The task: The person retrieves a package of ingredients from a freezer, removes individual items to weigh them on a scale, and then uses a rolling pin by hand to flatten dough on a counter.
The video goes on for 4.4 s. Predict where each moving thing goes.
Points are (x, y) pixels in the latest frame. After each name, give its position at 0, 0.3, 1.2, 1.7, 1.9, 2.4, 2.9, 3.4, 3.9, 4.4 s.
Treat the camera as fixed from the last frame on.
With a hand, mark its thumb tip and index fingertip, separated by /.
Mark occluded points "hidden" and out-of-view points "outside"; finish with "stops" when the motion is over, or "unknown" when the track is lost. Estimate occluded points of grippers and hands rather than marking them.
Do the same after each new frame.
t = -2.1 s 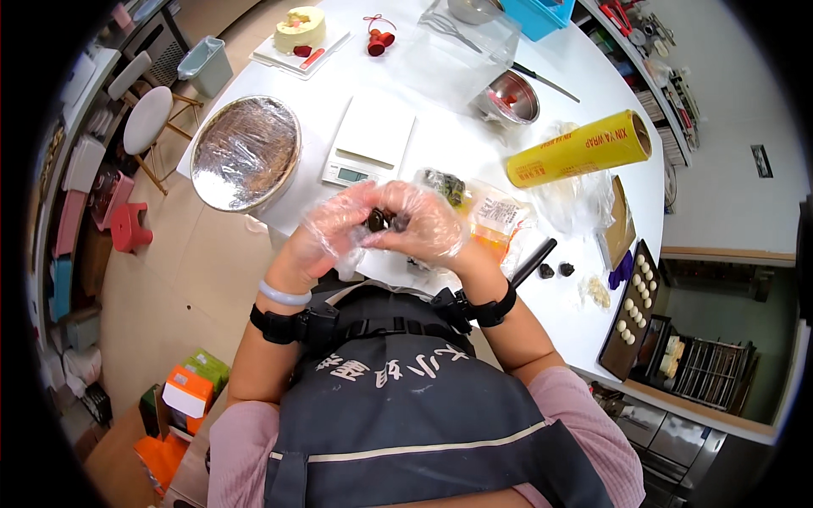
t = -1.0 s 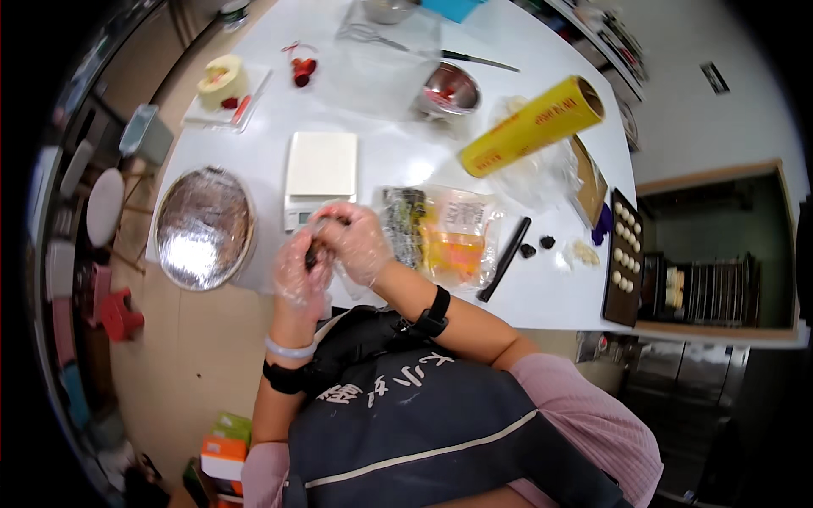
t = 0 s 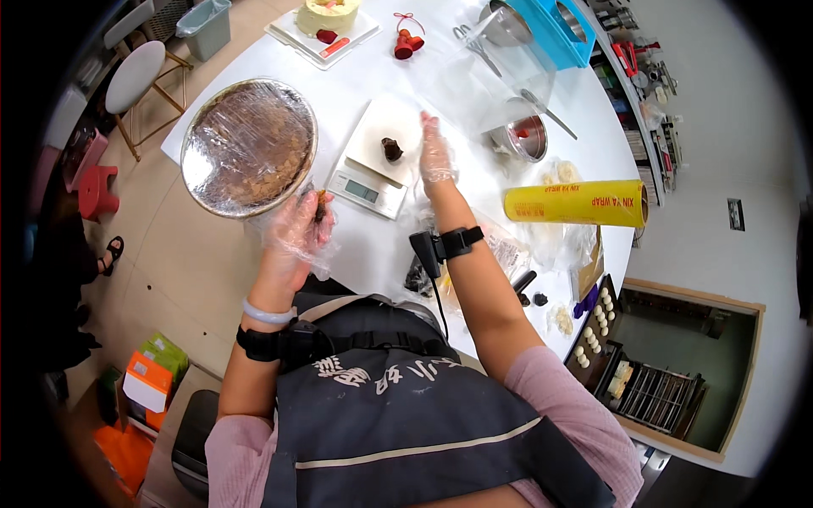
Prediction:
small chunk of dark paste: hidden hidden (382, 266) (365, 235) (367, 207) (375, 188) (378, 201) (421, 143) (407, 142) (407, 142)
piece of dark paste: (320, 207) (355, 216) hidden hidden (346, 219) (349, 215) (352, 222) (334, 207) (314, 210) (349, 214)
left hand: (309, 191)/(328, 198) (349, 208)/(367, 208) (365, 259)/(366, 276) (343, 210)/(355, 234) (338, 197)/(345, 228) (325, 165)/(363, 205) (353, 197)/(359, 219) (332, 183)/(341, 207) (309, 185)/(324, 193) (301, 184)/(360, 191)
right hand: (424, 122)/(416, 117) (435, 163)/(416, 158) (368, 281)/(363, 261) (343, 241)/(349, 229) (353, 218)/(346, 215) (355, 207)/(349, 184) (361, 219)/(357, 199) (398, 147)/(402, 137) (453, 128)/(443, 127) (343, 225)/(339, 204)

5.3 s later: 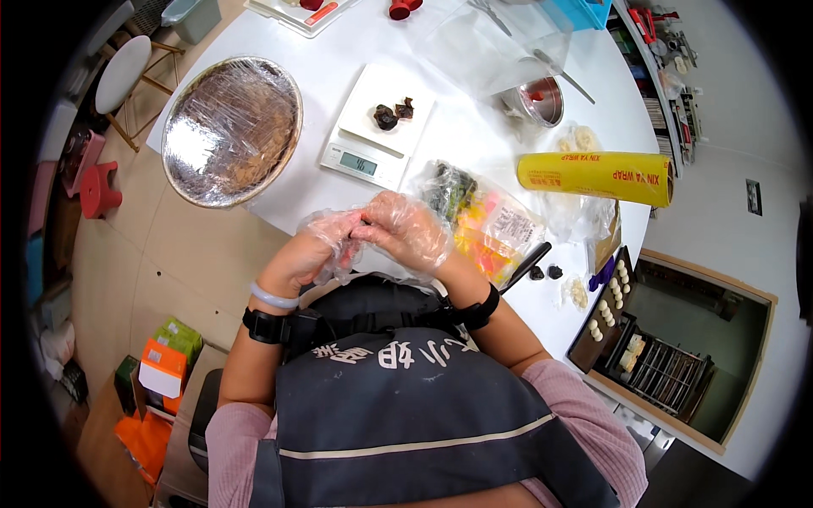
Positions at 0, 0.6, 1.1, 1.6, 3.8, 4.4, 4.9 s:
dark filling paste ball: (385, 117) (387, 117) (487, 199) (535, 335) (582, 330) (593, 324) (594, 330)
piece of dark paste: (337, 214) (334, 227) (347, 225) (540, 279) (472, 227) stops
left hand: (358, 218)/(366, 228) (331, 213)/(333, 225) (352, 215)/(357, 224) (534, 277)/(542, 274) (568, 332)/(565, 306) (569, 338)/(561, 325) (563, 340)/(558, 329)
right hand: (358, 237)/(357, 216) (377, 114)/(381, 104) (507, 182)/(497, 186) (543, 336)/(540, 323) (590, 319)/(580, 316) (604, 321)/(595, 309) (600, 321)/(594, 319)

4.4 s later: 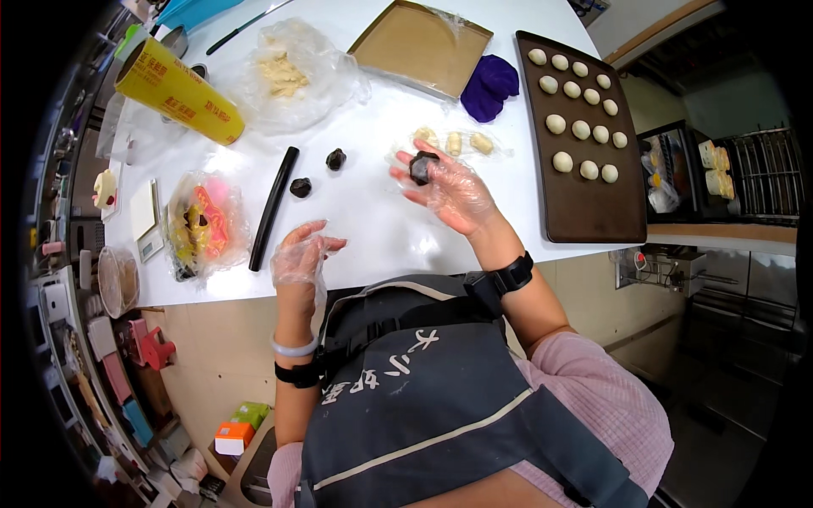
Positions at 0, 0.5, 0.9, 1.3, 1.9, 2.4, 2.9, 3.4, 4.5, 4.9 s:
dark filling paste ball: (423, 168) (445, 174) (439, 172) (432, 169) (461, 187) (475, 164) (469, 178) (465, 177) (478, 184) (478, 184)
dark filling paste ball: (300, 188) (300, 188) (300, 188) (300, 188) (300, 188) (299, 202) (299, 216) (284, 241) (273, 258) (279, 256)
dark filling paste ball: (335, 160) (335, 160) (335, 160) (335, 160) (335, 160) (335, 160) (335, 160) (335, 160) (390, 177) (423, 171)
left hand: (320, 237)/(323, 223) (320, 244)/(322, 233) (323, 245)/(326, 234) (324, 246)/(324, 237) (299, 205)/(299, 203) (307, 190)/(308, 179) (297, 197)/(301, 200) (270, 207)/(276, 231) (268, 240)/(264, 235) (269, 227)/(277, 240)
right hand: (445, 142)/(414, 142) (441, 149)/(429, 157) (430, 157)/(423, 156) (446, 142)/(415, 143) (458, 151)/(452, 170) (470, 158)/(459, 161) (468, 147)/(462, 163) (453, 178)/(465, 174) (370, 150)/(363, 151) (415, 138)/(406, 151)

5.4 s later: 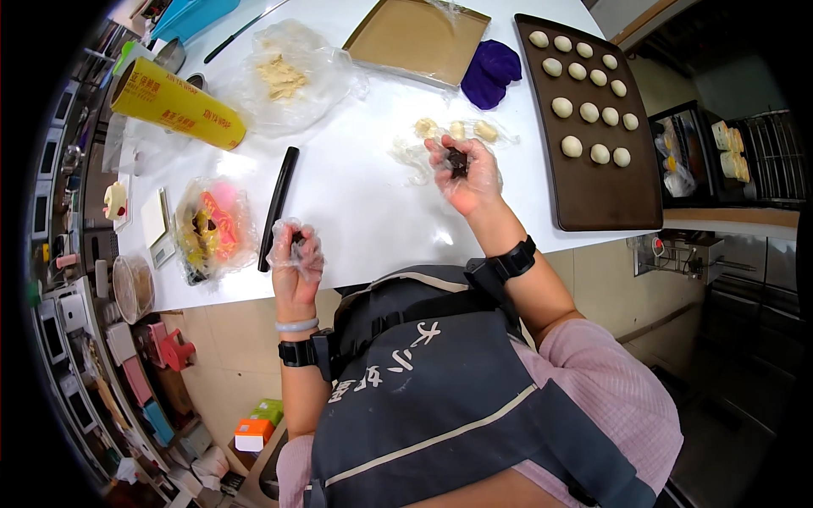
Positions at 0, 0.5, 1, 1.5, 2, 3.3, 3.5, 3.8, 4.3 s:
dark filling paste ball: (297, 239) (313, 236) (376, 224) (449, 183) (472, 175) (462, 176) stops
dark filling paste ball: (457, 161) (497, 160) (520, 179) stops
left hand: (279, 229)/(293, 228) (260, 232)/(310, 215) (277, 215)/(376, 188) (289, 212)/(372, 185) (281, 211)/(331, 186) (289, 216)/(330, 189) (328, 221)/(324, 192) (327, 260)/(305, 227) (254, 282)/(248, 282)
right hand: (463, 134)/(447, 140) (530, 132)/(493, 144) (375, 227)/(371, 195) (439, 154)/(432, 164) (464, 157)/(446, 152) (440, 151)/(432, 147) (340, 195)/(338, 180) (283, 221)/(282, 201) (231, 265)/(239, 263)

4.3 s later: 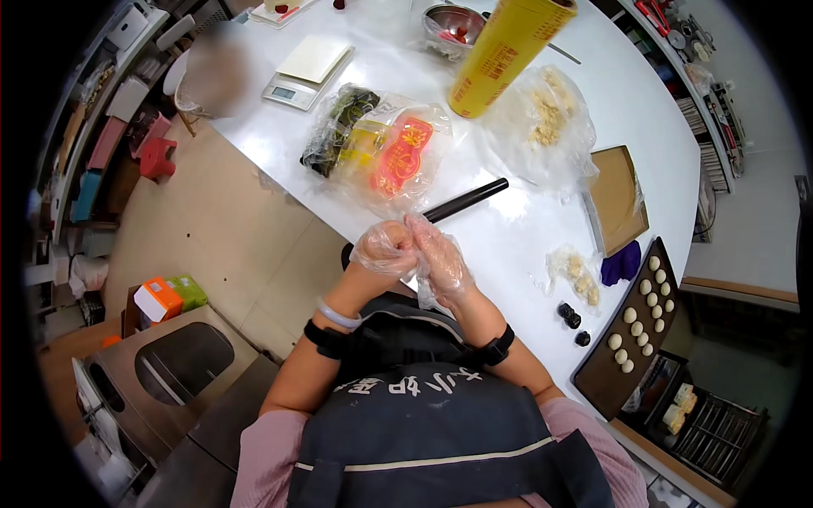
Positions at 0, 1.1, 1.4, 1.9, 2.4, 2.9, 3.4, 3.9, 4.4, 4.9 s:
printed package of dark paste: (375, 146) (375, 146) (375, 146) (375, 146) (391, 161) (360, 138) (355, 144) (359, 144) (352, 133) (353, 144)
sheet of clear plastic wrap: hidden hidden hidden hidden (337, 140) (337, 140) (356, 162) (412, 114) (324, 139) (316, 135)
left hand: (422, 260)/(414, 253) (340, 230)/(348, 202) (253, 249)/(284, 223) (245, 163)/(244, 166) (306, 129)/(308, 90) (342, 112)/(340, 113) (360, 135)/(373, 131) (364, 149)/(367, 144) (319, 82)/(330, 78) (374, 111)/(381, 111)
right hand: (418, 225)/(402, 218) (350, 230)/(346, 222) (388, 201)/(377, 193) (330, 170)/(365, 145) (406, 166)/(454, 176) (357, 135)/(371, 115) (384, 156)/(406, 159) (443, 102)/(435, 90) (302, 128)/(298, 130) (361, 117)/(379, 107)

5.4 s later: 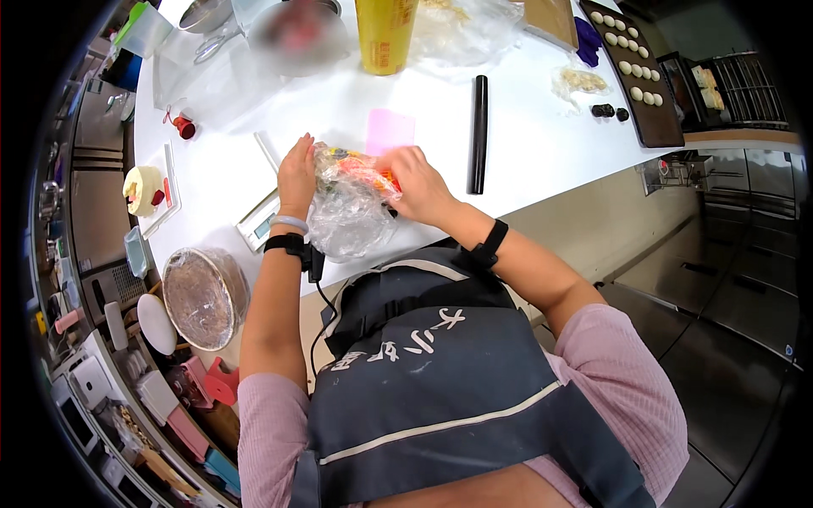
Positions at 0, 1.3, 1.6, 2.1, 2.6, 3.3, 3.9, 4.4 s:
printed package of dark paste: (356, 175) (368, 157) (372, 206) (372, 206) (372, 206) (355, 169) (360, 135) (335, 132)
sheet of clear plastic wrap: (351, 218) (368, 208) (381, 156) (357, 151) (383, 227) (358, 202) (365, 140) (337, 157)
left hand: (310, 147)/(311, 135) (332, 184)/(347, 141) (360, 198)/(357, 201) (317, 165)/(327, 166) (337, 239)/(339, 237) (341, 195)/(345, 155) (334, 140)/(337, 124) (306, 183)/(314, 169)
right hand: (386, 188)/(386, 175) (410, 189)/(392, 171) (396, 175)/(398, 157) (401, 108)/(401, 106) (439, 201)/(428, 197) (398, 171)/(382, 164) (387, 127)/(370, 123) (375, 152)/(353, 151)

